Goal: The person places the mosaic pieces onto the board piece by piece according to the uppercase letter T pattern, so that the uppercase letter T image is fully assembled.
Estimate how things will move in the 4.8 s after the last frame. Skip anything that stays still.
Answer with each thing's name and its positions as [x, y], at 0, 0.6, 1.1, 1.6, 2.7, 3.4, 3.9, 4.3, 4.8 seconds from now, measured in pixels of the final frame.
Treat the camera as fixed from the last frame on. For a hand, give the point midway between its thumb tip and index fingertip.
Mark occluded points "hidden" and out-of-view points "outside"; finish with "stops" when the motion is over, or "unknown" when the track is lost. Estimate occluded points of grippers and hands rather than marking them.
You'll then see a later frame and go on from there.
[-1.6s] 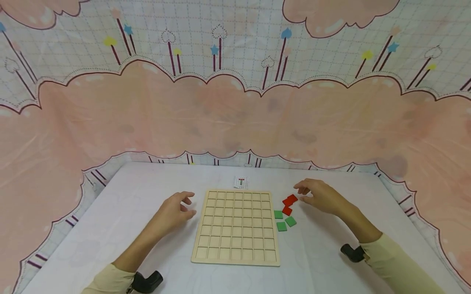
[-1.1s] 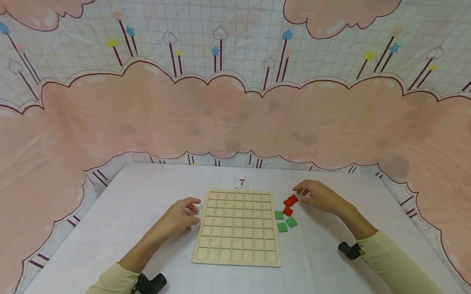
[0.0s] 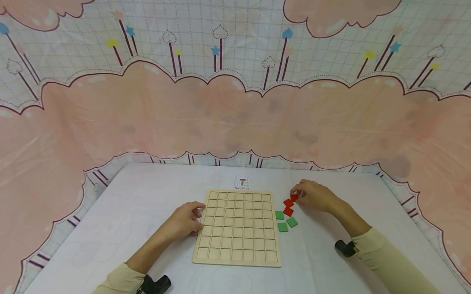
red square tile: [294, 198] [295, 198] [295, 197] [297, 197] [286, 193] [274, 194] [267, 195] [259, 196] [252, 197]
right hand: [289, 197] [289, 199] [290, 199] [291, 199] [280, 197] [269, 196] [262, 197] [254, 197] [247, 199]

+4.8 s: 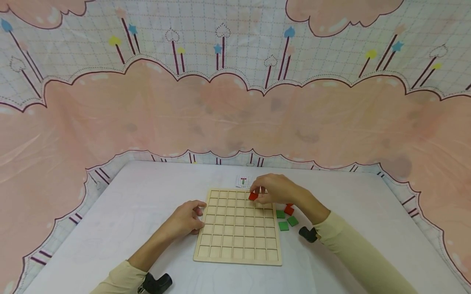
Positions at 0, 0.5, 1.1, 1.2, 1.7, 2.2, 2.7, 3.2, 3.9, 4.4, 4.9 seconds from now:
red square tile: [253, 196] [245, 197] [236, 200] [236, 200] [232, 203] stops
right hand: [248, 198] [240, 199] [231, 202] [230, 201] [226, 204] [226, 203] [227, 201] [234, 200] [250, 197] [261, 198] [270, 199]

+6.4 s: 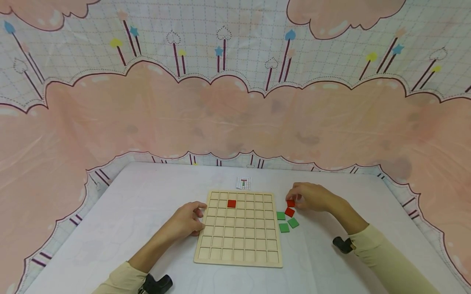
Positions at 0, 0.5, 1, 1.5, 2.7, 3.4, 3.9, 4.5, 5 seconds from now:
red square tile: [291, 203] [291, 203] [290, 204] [291, 203] [277, 196] [267, 197] [259, 198] [253, 198] [248, 200]
right hand: [286, 203] [286, 204] [286, 205] [287, 206] [272, 199] [261, 199] [254, 199] [247, 201] [242, 203]

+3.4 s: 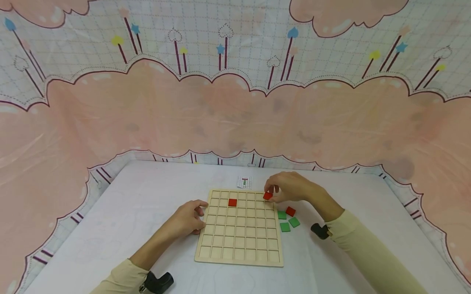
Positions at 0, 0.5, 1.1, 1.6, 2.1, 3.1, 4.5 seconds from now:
red square tile: [268, 196] [260, 197] [254, 198] [249, 200] [245, 202] [241, 203] [242, 203]
right hand: [262, 199] [255, 199] [248, 201] [243, 202] [240, 203] [237, 204] [259, 202]

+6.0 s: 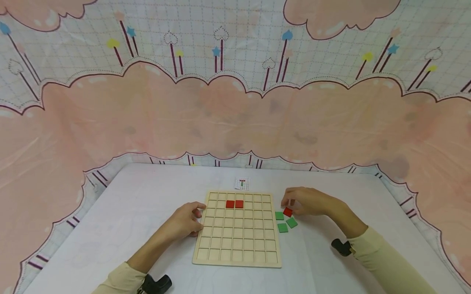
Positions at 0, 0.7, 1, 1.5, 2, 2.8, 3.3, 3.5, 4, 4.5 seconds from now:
red square tile: [288, 212] [288, 212] [288, 210] [286, 209] [285, 208] [282, 205] [275, 200] [270, 200] [263, 200] [256, 201]
right hand: [283, 211] [283, 211] [285, 210] [283, 209] [282, 208] [279, 207] [269, 204] [265, 203] [257, 203] [250, 203]

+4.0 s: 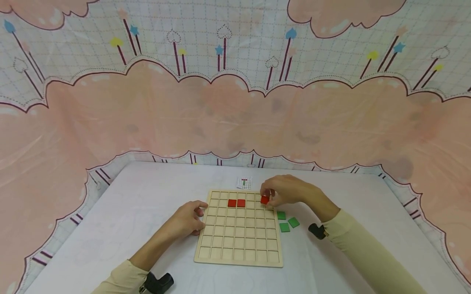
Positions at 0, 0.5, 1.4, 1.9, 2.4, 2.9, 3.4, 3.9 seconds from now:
red square tile: [265, 199] [258, 200] [251, 203] stops
right hand: [259, 203] [252, 202] [245, 204] [244, 205] [246, 204] [255, 204] [267, 204] [275, 208]

